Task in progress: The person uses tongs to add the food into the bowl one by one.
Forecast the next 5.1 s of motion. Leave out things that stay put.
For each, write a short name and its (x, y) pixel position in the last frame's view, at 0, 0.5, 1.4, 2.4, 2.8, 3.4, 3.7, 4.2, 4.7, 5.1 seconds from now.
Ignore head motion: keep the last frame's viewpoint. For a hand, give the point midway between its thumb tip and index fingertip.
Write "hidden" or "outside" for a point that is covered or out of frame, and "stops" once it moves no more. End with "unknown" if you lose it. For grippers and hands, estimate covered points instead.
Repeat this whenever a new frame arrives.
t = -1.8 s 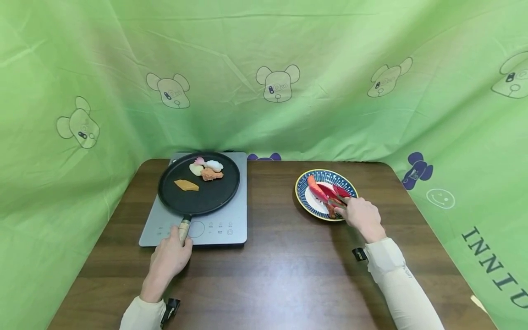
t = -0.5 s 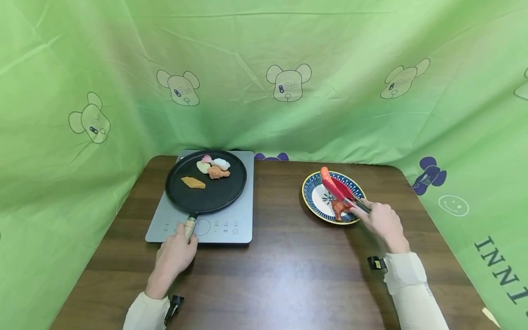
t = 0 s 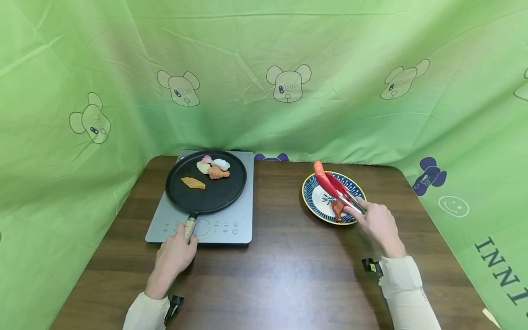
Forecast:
red-tipped metal tongs: (338, 194) (325, 191) (289, 189) (263, 188) (254, 189) (243, 189) (238, 189) (229, 189) (221, 187) (218, 186)
orange-pink sausage: (320, 171) (306, 167) (267, 166) (237, 168) (229, 170) (218, 172) (214, 173) (204, 174) (198, 173) (196, 171)
right hand: (358, 204) (344, 202) (307, 198) (281, 196) (271, 198) (260, 197) (256, 195) (247, 194) (238, 189) (236, 188)

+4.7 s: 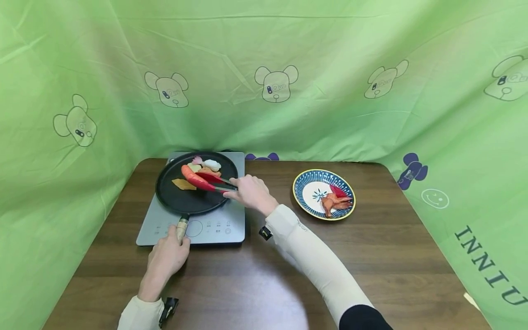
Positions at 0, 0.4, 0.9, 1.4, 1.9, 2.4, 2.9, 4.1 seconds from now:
red-tipped metal tongs: (213, 187) (210, 186) (209, 185) (206, 185) (209, 183) (234, 180) (269, 185) (320, 203)
right hand: (230, 189) (228, 187) (226, 186) (223, 185) (226, 184) (252, 185) (288, 195) (339, 208)

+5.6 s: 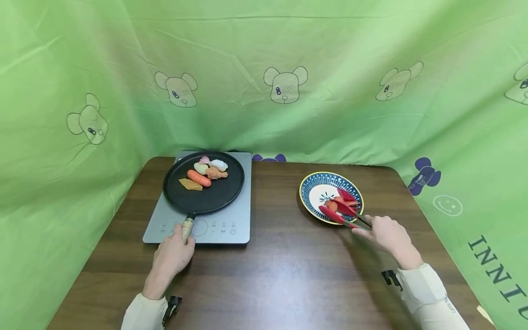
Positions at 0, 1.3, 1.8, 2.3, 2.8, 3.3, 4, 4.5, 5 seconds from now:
red-tipped metal tongs: (346, 217) (342, 211) (340, 205) (339, 201) (330, 192) (315, 188) (294, 190) (283, 188) (272, 189)
reddish-brown chicken drumstick: (332, 207) (327, 200) (326, 192) (323, 185) (314, 178) (299, 172) (277, 175) (266, 176) (253, 175)
right hand: (365, 229) (362, 226) (359, 214) (356, 208) (349, 202) (333, 198) (314, 205) (304, 203) (294, 201)

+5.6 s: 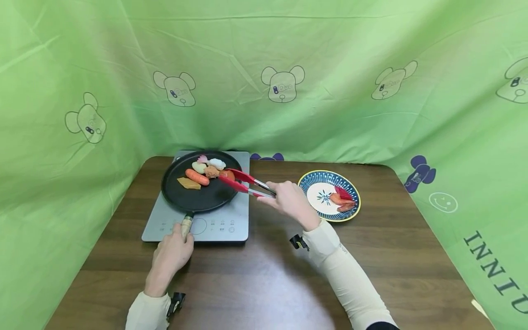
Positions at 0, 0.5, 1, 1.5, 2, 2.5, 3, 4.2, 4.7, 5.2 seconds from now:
red-tipped metal tongs: (248, 188) (233, 190) (218, 190) (210, 191) (202, 192) (197, 193) (194, 193) (196, 190) (213, 184) (234, 182)
reddish-brown chicken drumstick: (229, 176) (214, 179) (198, 181) (191, 182) (183, 183) (177, 184) (177, 185) (180, 191) stops
right hand: (269, 199) (254, 199) (238, 196) (229, 193) (220, 197) (213, 198) (213, 200) (215, 195) (232, 190) (255, 193)

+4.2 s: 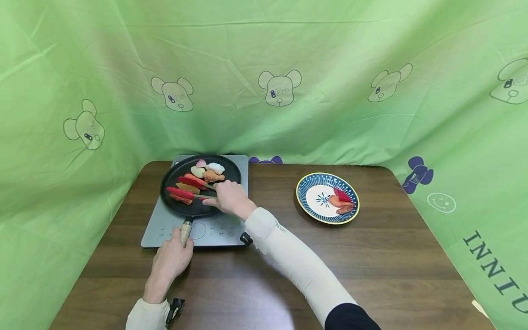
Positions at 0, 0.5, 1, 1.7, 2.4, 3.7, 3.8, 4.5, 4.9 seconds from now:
red-tipped metal tongs: (195, 194) (212, 188) (233, 186) (266, 185) (298, 187) (351, 201) (352, 201) stops
right hand: (214, 199) (231, 193) (254, 196) (288, 197) (319, 201) (369, 213) (371, 214) (377, 218) (375, 216)

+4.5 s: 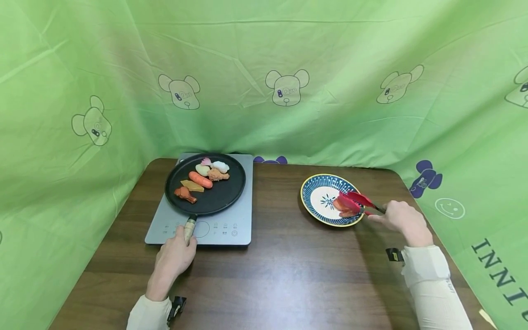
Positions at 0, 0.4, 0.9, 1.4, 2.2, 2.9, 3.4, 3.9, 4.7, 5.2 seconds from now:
red-tipped metal tongs: (361, 205) (361, 206) (355, 204) (355, 203) (352, 204) (351, 202) (353, 201) (355, 199) (348, 197) (338, 199)
red chili pepper: (348, 198) (348, 198) (348, 198) (348, 198) (348, 198) (346, 195) (342, 191) (342, 187) (330, 181) (319, 181)
orange shrimp: (340, 204) (337, 202) (332, 198) stops
right hand: (383, 222) (381, 220) (376, 217) (376, 214) (376, 219) (372, 215) (372, 211) (374, 209) (369, 206) (358, 207)

